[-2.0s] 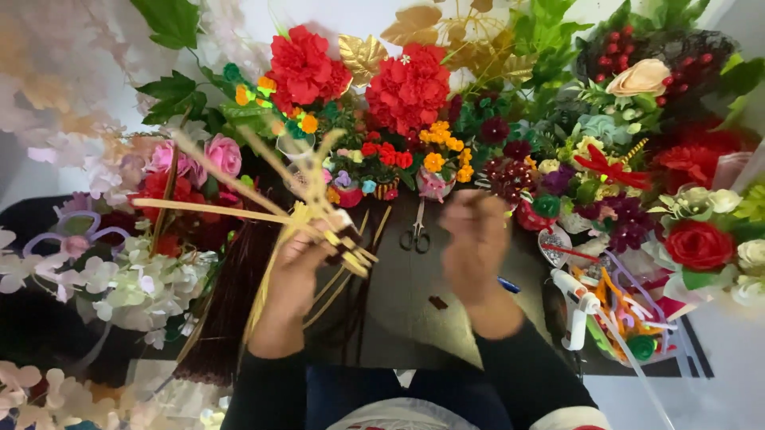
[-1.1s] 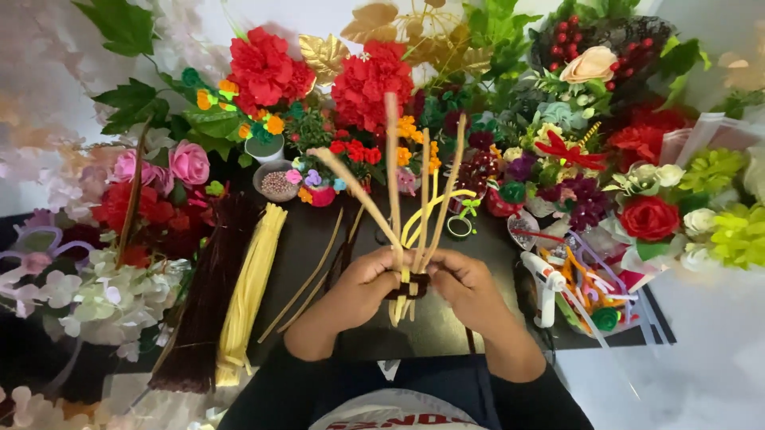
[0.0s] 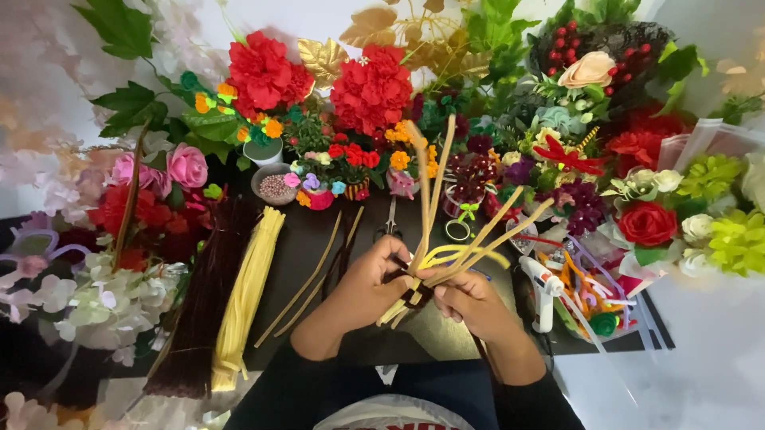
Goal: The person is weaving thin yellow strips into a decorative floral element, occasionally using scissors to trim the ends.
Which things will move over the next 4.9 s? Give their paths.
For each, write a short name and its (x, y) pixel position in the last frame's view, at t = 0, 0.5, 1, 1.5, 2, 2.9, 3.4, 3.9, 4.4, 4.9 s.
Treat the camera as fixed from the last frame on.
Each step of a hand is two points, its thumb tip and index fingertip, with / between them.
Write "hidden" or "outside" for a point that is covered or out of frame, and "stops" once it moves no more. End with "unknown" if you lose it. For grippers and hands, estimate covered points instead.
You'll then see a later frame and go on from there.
woven yellow, tan and brown pipe-cleaner piece: (417, 279) (422, 270) (429, 266) (426, 268) (424, 267) (429, 274) (425, 270) (425, 276) (420, 274) (415, 263)
dark brown pipe cleaner: (479, 344) (465, 343) (457, 339) (450, 342) (458, 346) hidden hidden (443, 327) (428, 316) (457, 278)
left hand: (407, 278)/(407, 262) (417, 274)/(404, 247) (417, 275)/(407, 233) (410, 260)/(421, 266) (410, 254)/(414, 272) (435, 276)/(415, 273) (413, 268)/(399, 278) (438, 289)/(420, 281) (434, 282)/(416, 269) (417, 269)/(407, 263)
right hand: (438, 291)/(420, 273) (433, 283)/(428, 272) (433, 283)/(436, 262) (426, 287)/(428, 266) (437, 290)/(425, 284) (443, 289)/(423, 280) (433, 298)/(435, 264) (435, 278)/(427, 274) (428, 270)/(424, 269) (476, 284)/(471, 286)

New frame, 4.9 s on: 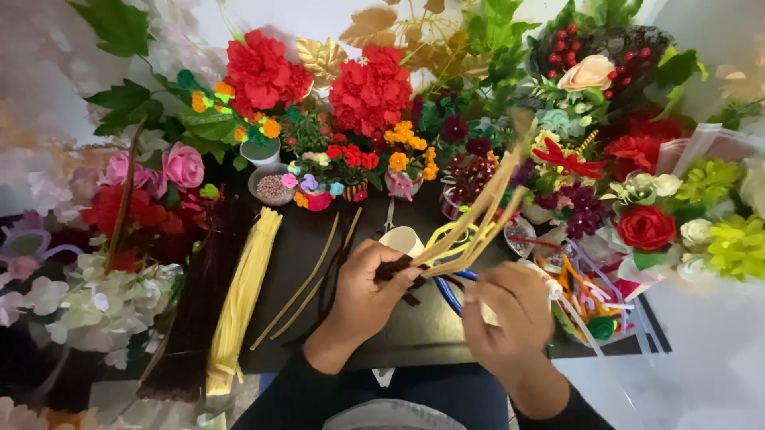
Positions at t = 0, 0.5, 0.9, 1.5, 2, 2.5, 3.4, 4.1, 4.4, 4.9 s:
woven yellow, tan and brown pipe-cleaner piece: (412, 266) (413, 269) (418, 269) (421, 275) (418, 281) (417, 280) (404, 249) (404, 272) stops
dark brown pipe cleaner: (454, 282) (470, 302) (466, 299) (468, 345) (431, 323) (439, 321) hidden (440, 278) stops
left hand: (414, 272)/(404, 266) (416, 276)/(408, 269) (422, 278)/(412, 267) (428, 285)/(404, 289) (413, 289)/(401, 292) (429, 288)/(409, 272) (414, 252)/(404, 248) (392, 255)/(402, 280) (391, 257)/(394, 259) (390, 275)/(402, 269)
right hand: (474, 288)/(468, 290) (447, 288)/(441, 274) (443, 288)/(431, 278) (445, 297)/(425, 289) (459, 299)/(446, 290) (429, 271)/(430, 276) (424, 252)/(417, 242) (420, 269)/(412, 275) (422, 271)/(417, 280) (428, 272)/(419, 275)

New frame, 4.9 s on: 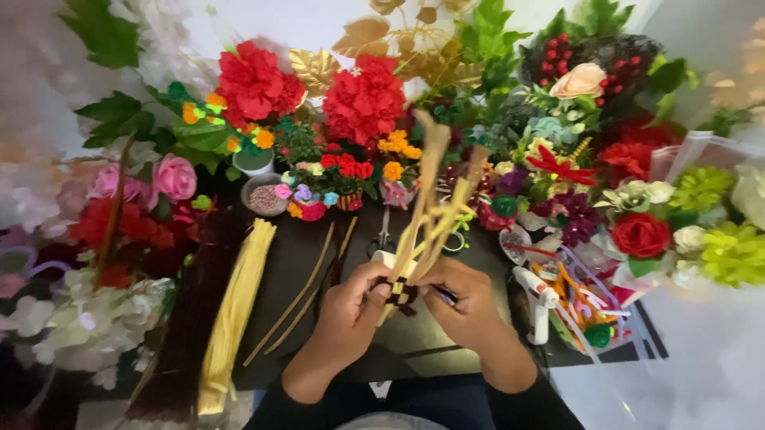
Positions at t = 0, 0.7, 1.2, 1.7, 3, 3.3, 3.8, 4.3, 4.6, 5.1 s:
woven yellow, tan and brown pipe-cleaner piece: (400, 282) (396, 281) (393, 274) (384, 278) (376, 262) (374, 260) (385, 262) (371, 257) stops
dark brown pipe cleaner: (440, 290) (437, 292) (439, 289) (431, 279) (423, 243) (431, 240) (464, 242) (428, 251) (461, 252) (443, 247)
blue-handled cutting pliers: (446, 294) (446, 294) (446, 294) (446, 294) (446, 294) (446, 294) (446, 294) (442, 286) (449, 281) (427, 295)
left hand: (387, 288)/(399, 281) (386, 287)/(385, 283) (391, 281)/(404, 268) (388, 276)/(392, 281) (386, 260)/(388, 260) (386, 259)/(382, 250) (401, 261)/(398, 254) (388, 265)/(383, 254) (390, 261)/(385, 259) (390, 261)/(391, 253)
right hand: (425, 284)/(416, 287) (426, 288)/(408, 288) (419, 282)/(406, 278) (428, 277)/(412, 276) (401, 277)/(401, 275) (396, 283)/(397, 276) (407, 289)/(408, 292) (431, 308)/(448, 270) (446, 294)/(441, 272) (412, 309)/(406, 291)

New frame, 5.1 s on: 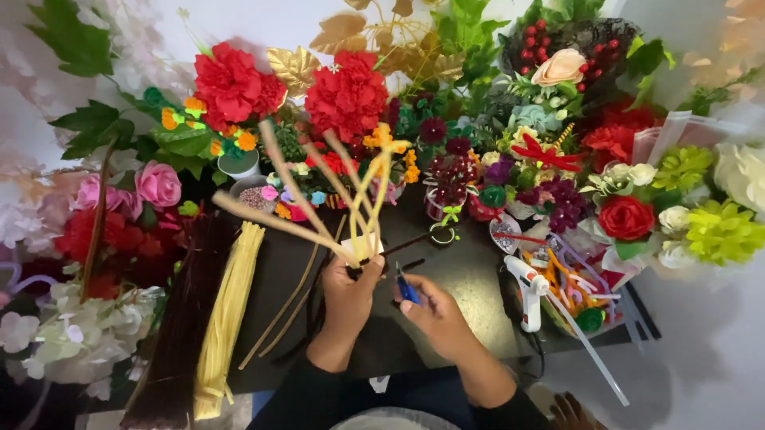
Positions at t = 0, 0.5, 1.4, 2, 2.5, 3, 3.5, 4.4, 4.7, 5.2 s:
woven yellow, tan and brown pipe-cleaner piece: (361, 256) (371, 260) (376, 260) (369, 257) (383, 265) (400, 268) (399, 272) (378, 269) (391, 270) (413, 278)
dark brown pipe cleaner: (416, 240) (424, 251) (466, 274) (466, 274) (466, 274) (466, 274) (466, 274) (455, 240) (436, 279) (454, 351)
blue-handled cutting pliers: (408, 289) (411, 285) (415, 287) (424, 278) (425, 283) (425, 289) (426, 297) stops
left hand: (379, 257)/(379, 249) (387, 263)/(387, 256) (395, 267)/(394, 257) (386, 262)/(383, 258) (404, 272)/(398, 256) (404, 284)/(410, 270) (386, 270)/(379, 262) (365, 273)/(375, 246) (375, 275)/(384, 250) (395, 286)/(398, 252)
right hand: (403, 304)/(396, 286) (407, 300)/(403, 280) (411, 299)/(408, 289) (412, 280)/(423, 270) (411, 273)/(410, 264) (416, 278)/(414, 279) (413, 268)/(415, 270) (463, 251)/(464, 248) (444, 280)/(433, 274) (431, 286)/(423, 270)

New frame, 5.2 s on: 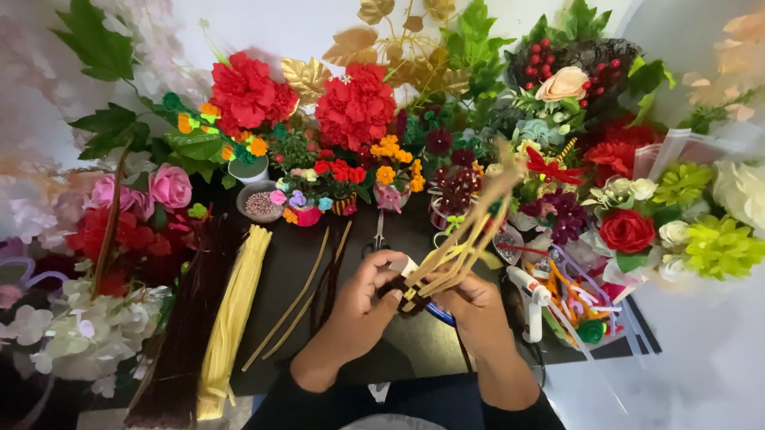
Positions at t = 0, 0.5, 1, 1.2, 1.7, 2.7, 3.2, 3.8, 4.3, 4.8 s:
woven yellow, tan and brown pipe-cleaner piece: (417, 283) (415, 290) (418, 296) (419, 295) (419, 296) (405, 268) (408, 287) (399, 289) (395, 289) (362, 265)
dark brown pipe cleaner: (463, 346) (451, 343) (439, 339) (435, 338) (442, 341) (442, 271) (447, 290) (444, 288) (439, 289) (411, 262)
blue-handled cutting pliers: (440, 312) (440, 312) (440, 312) (440, 312) (440, 312) (440, 312) (440, 312) (440, 312) (431, 297) (426, 288)
left hand: (400, 290)/(404, 257) (401, 290)/(412, 258) (404, 294)/(422, 256) (406, 298)/(423, 264) (407, 295)/(423, 271) (393, 271)/(399, 240) (398, 291)/(409, 274) (407, 291)/(408, 275) (404, 294)/(398, 278) (370, 264)/(355, 257)
right hand: (434, 292)/(427, 275) (427, 300)/(414, 281) (428, 299)/(414, 283) (412, 304)/(412, 279) (421, 294)/(420, 294) (455, 264)/(451, 257) (423, 286)/(417, 286) (425, 288)/(423, 280) (418, 292)/(423, 282) (426, 305)/(433, 267)

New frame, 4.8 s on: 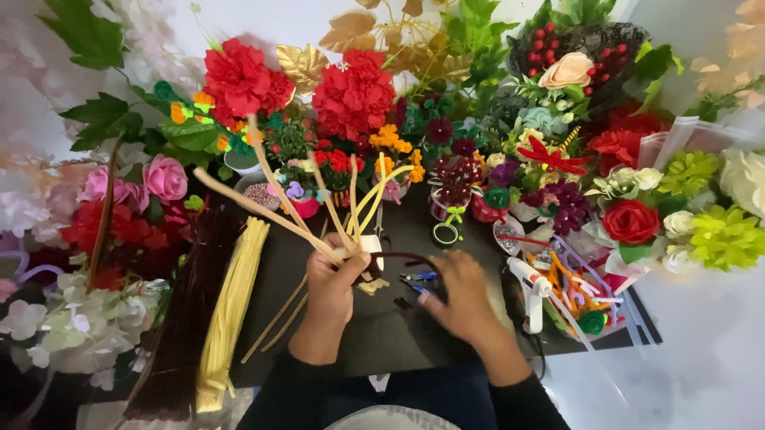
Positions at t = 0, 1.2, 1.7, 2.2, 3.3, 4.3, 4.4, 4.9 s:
woven yellow, tan and brown pipe-cleaner piece: (360, 258) (371, 264) (378, 264) (370, 264) (407, 279) (413, 282) (412, 285) (405, 270)
dark brown pipe cleaner: (409, 256) (428, 245) (439, 249) (498, 305) stops
left hand: (368, 257)/(352, 251) (388, 264)/(379, 261) (394, 265)/(386, 257) (387, 266)/(376, 264) (404, 284)/(406, 272) (419, 284)/(416, 264) (416, 288)/(413, 267) (407, 284)/(404, 270)
right hand: (424, 298)/(432, 260) (423, 294)/(408, 286) (425, 295)/(413, 287) (433, 277)/(429, 272) (416, 276)/(415, 263) (417, 264)/(423, 257) (414, 267)/(420, 260) (420, 265)/(426, 264)

